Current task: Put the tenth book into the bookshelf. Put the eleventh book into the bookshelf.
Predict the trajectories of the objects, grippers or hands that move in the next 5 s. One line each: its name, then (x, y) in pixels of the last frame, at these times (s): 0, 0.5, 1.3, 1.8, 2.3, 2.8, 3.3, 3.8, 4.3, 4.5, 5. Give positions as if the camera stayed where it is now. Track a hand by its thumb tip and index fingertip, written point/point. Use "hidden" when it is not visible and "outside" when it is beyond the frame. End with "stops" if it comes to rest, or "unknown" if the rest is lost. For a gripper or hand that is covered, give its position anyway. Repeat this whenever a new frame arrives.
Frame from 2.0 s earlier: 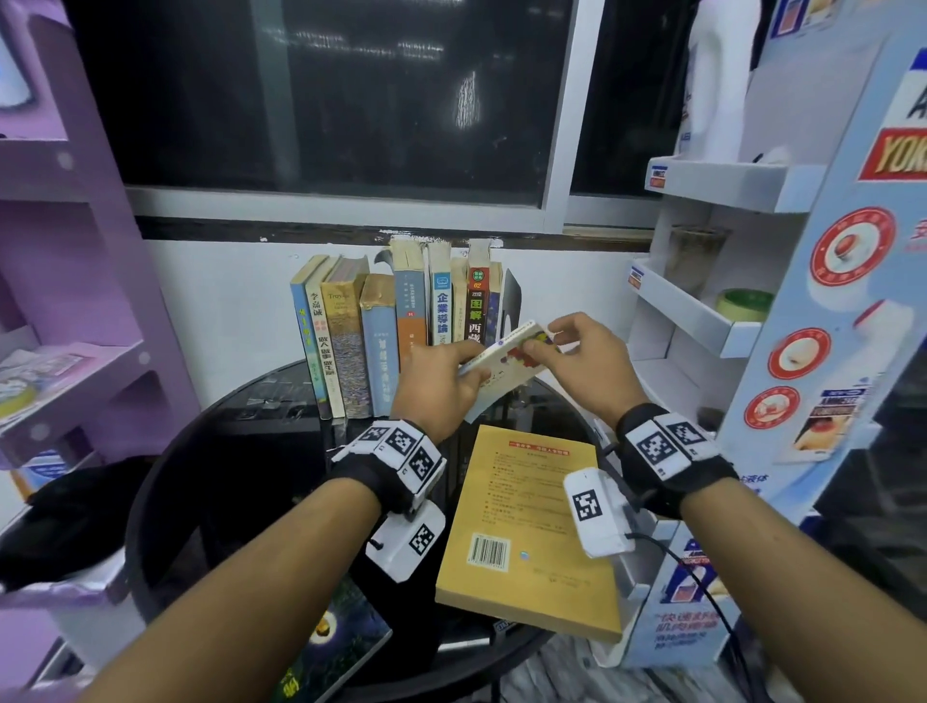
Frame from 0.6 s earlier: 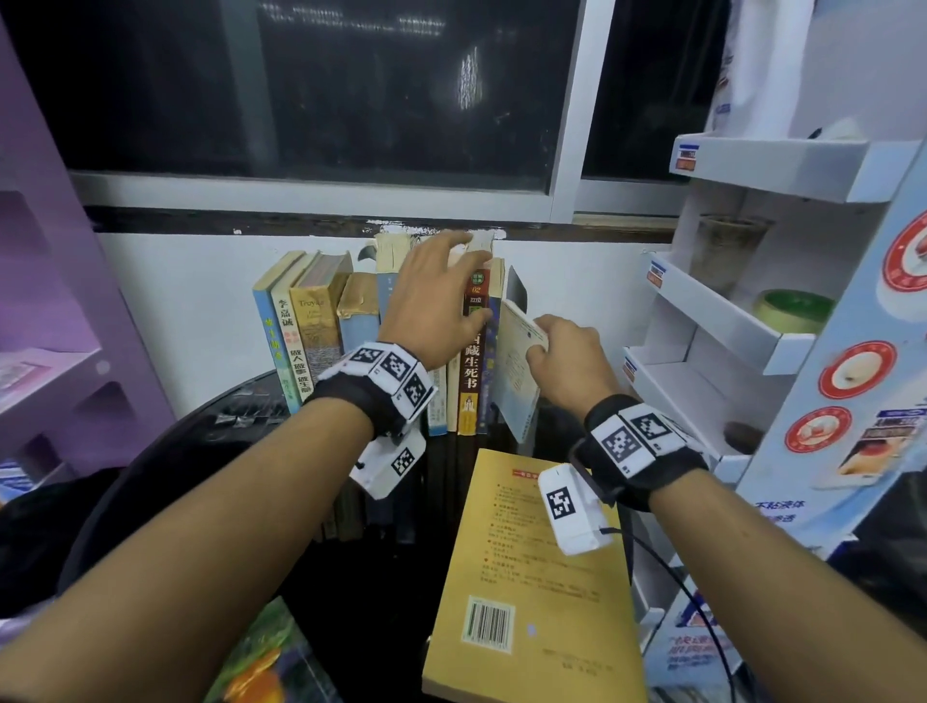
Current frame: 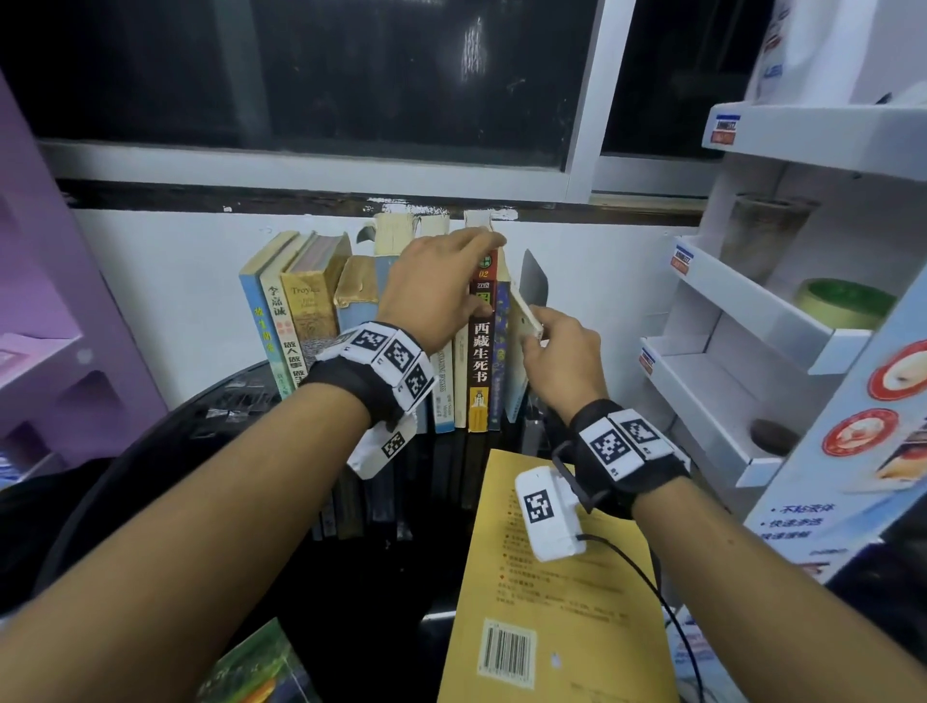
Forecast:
small cream paperback: (520, 355) (507, 366) (506, 371) stops
small green book with orange figure: (258, 675) (258, 675) (258, 675) (258, 675) (258, 675) (258, 675) (258, 675) outside outside outside (290, 549)
left hand: (489, 304)/(495, 241) (482, 302)/(484, 235) (482, 302)/(484, 235) (483, 303)/(487, 231) (466, 294)/(479, 229) (420, 309)/(429, 253) (339, 456)/(349, 400) outside/(319, 623) outside/(292, 653) outside/(251, 652) (265, 584)/(241, 523)
right hand: (527, 326)/(521, 312) (493, 335)/(494, 314) (498, 363)/(497, 324) (496, 368)/(494, 335) (502, 366)/(508, 337) (509, 374)/(517, 339) (417, 452)/(421, 430) (337, 606)/(348, 576) (323, 650)/(340, 610) (319, 626)/(331, 598) (307, 506)/(346, 497)

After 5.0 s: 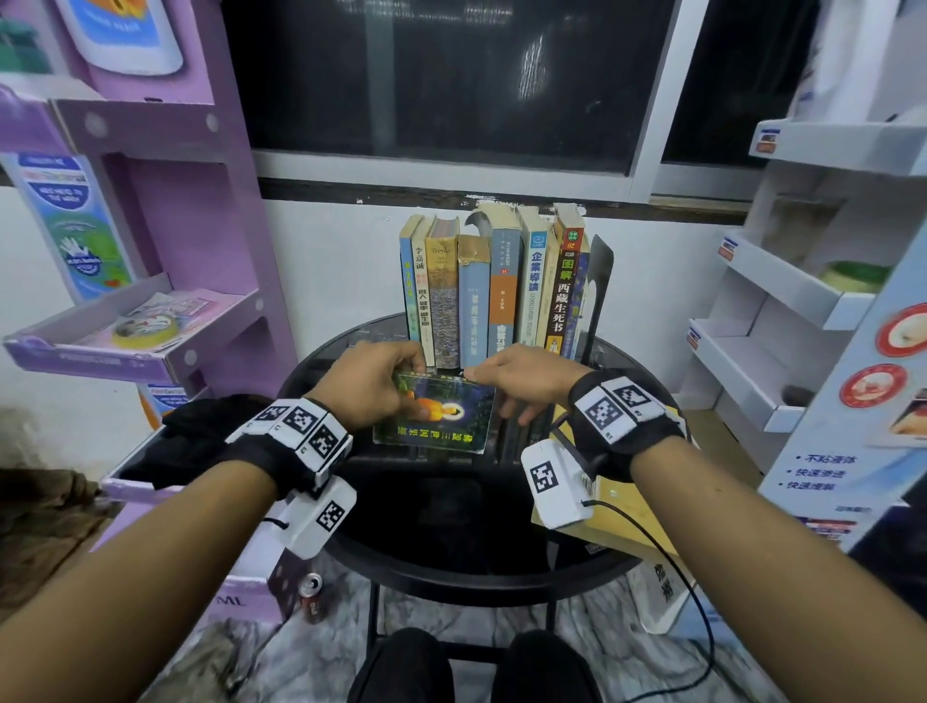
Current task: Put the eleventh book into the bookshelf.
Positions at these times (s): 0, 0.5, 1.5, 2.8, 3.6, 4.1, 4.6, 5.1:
small green book with orange figure: (435, 413) (479, 376) (594, 357) (594, 293) (584, 312) (584, 317) (584, 314) (589, 310)
left hand: (430, 418)/(417, 381) (467, 384)/(456, 371) (559, 302)/(557, 277) (570, 254)/(569, 220) stops
right hand: (461, 370)/(474, 381) (486, 357)/(514, 369) (607, 339)/(602, 305) (583, 299)/(591, 266) (573, 317)/(581, 284) (576, 318)/(580, 288) (578, 315)/(578, 289) (588, 316)/(586, 293)

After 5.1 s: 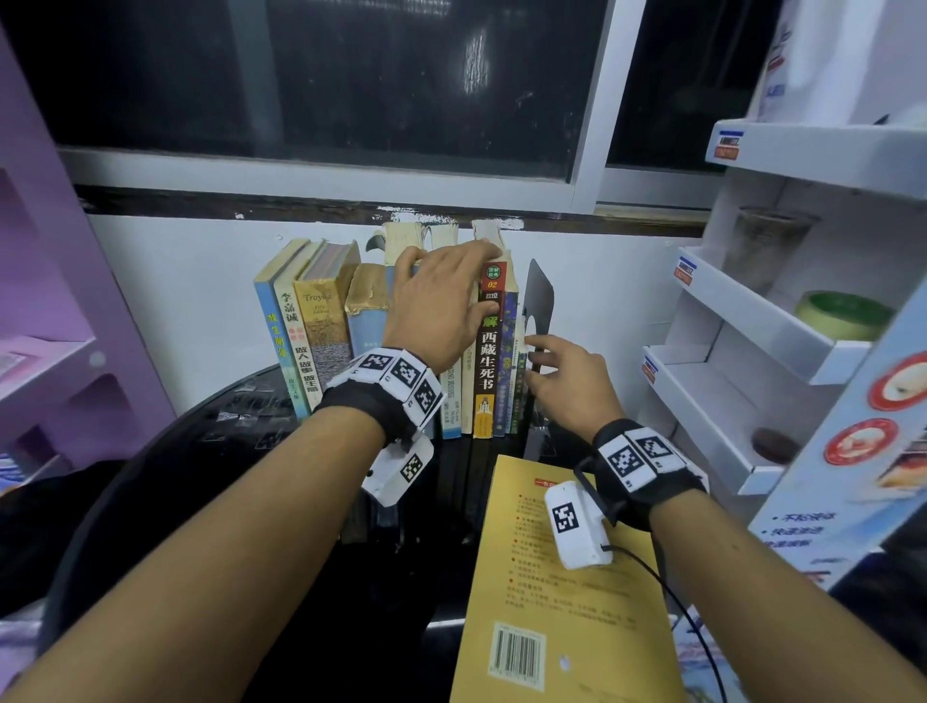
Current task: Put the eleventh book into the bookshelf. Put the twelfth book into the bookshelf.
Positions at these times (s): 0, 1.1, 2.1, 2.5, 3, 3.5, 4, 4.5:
small green book with orange figure: (521, 386) (538, 414) (538, 414) hidden hidden hidden hidden hidden
large yellow paperback: (565, 587) (561, 581) (542, 548) (575, 492) (623, 423) (609, 398) (599, 343) (597, 310)
left hand: (495, 300)/(494, 253) (508, 491)/(494, 440) (514, 522)/(499, 435) (507, 358)/(511, 306) (549, 352)/(533, 255) (522, 352)/(517, 269) (518, 349)/(503, 276) (529, 332)/(504, 276)
right hand: (526, 370)/(523, 338) (586, 517)/(614, 497) (591, 467)/(596, 451) (621, 384)/(627, 373) (657, 316)/(674, 304) (627, 304)/(651, 289) (615, 253)/(645, 227) (612, 211)/(630, 189)

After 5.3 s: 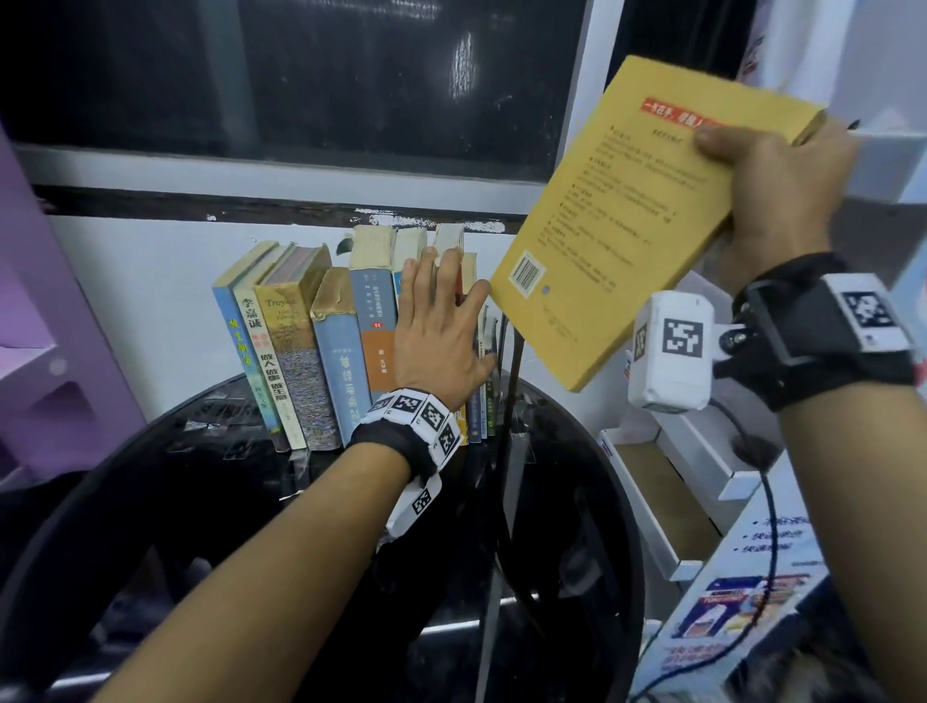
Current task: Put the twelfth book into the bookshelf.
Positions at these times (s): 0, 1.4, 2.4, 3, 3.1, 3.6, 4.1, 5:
large yellow paperback: (637, 217) (615, 189) (525, 284) (505, 308) (502, 309) (509, 319) stops
left hand: (489, 354)/(478, 283) (491, 354)/(477, 270) (488, 359)/(473, 293) (475, 371)/(482, 280) (472, 367)/(480, 276) (480, 373)/(478, 282) stops
right hand: (694, 140)/(732, 120) (691, 131)/(728, 120) (549, 253)/(576, 219) (506, 266)/(525, 239) (500, 263)/(516, 233) (517, 268)/(523, 226) (528, 276)/(531, 217) (510, 268)/(517, 224)

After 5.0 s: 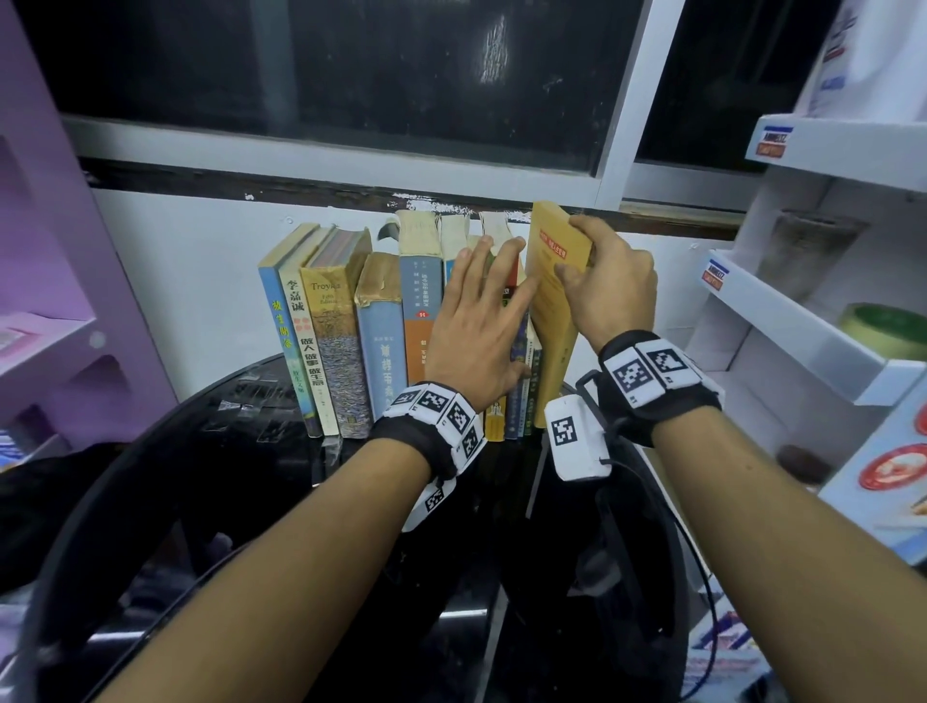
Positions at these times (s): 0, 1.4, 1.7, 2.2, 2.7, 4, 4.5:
large yellow paperback: (553, 312) (549, 325) (548, 323) (555, 321) (556, 300) (570, 298) (570, 298)
left hand: (520, 367)/(527, 274) (519, 366)/(528, 277) (517, 366)/(532, 273) (459, 357)/(464, 254) (327, 324)/(279, 254) (341, 252)/(366, 248) (340, 255)/(368, 247)
right hand: (561, 261)/(571, 214) (555, 286)/(553, 227) (555, 287)/(553, 226) (539, 305)/(586, 228) (526, 330)/(578, 274) (344, 417)/(299, 375) (341, 422)/(296, 376)

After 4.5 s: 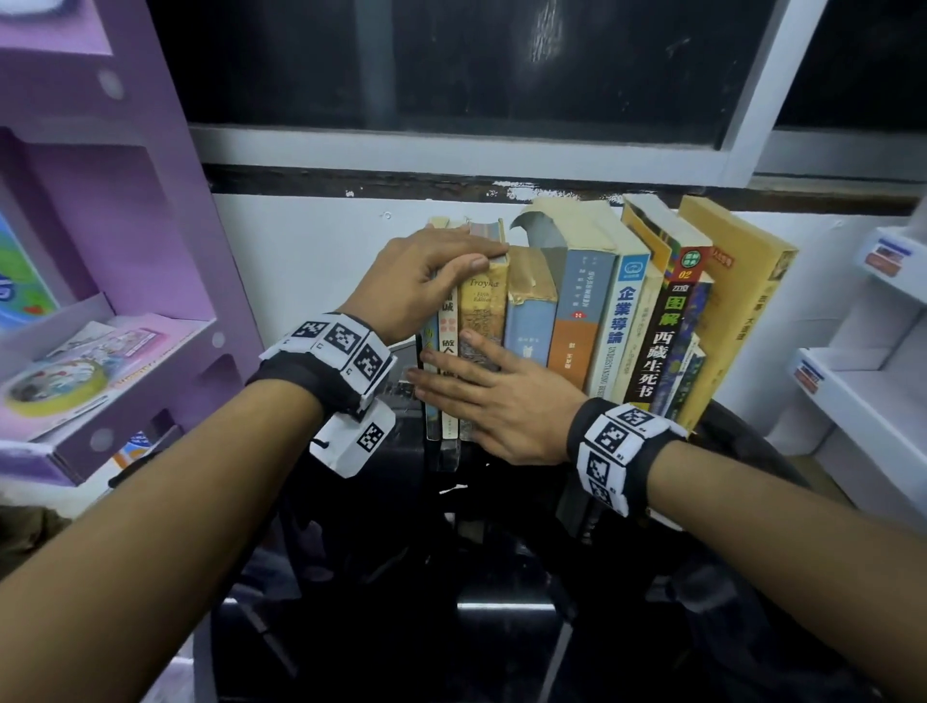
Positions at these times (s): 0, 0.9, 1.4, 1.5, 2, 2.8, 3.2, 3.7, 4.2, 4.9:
left hand: (482, 252)/(503, 243) (584, 261)/(598, 218) (575, 259)/(595, 219) (576, 259)/(596, 219) (637, 265)/(645, 204) (635, 288)/(674, 220) (646, 288)/(673, 221) (747, 264)/(764, 198) (726, 263)/(743, 225) (726, 266)/(751, 224)
right hand: (465, 428)/(421, 380) (564, 421)/(523, 378) (561, 416)/(517, 375) (562, 416)/(518, 376) (608, 428)/(562, 379) (613, 420)/(571, 372) (614, 427)/(572, 376) (669, 455)/(621, 397) (663, 453)/(609, 396) (652, 436)/(608, 383)

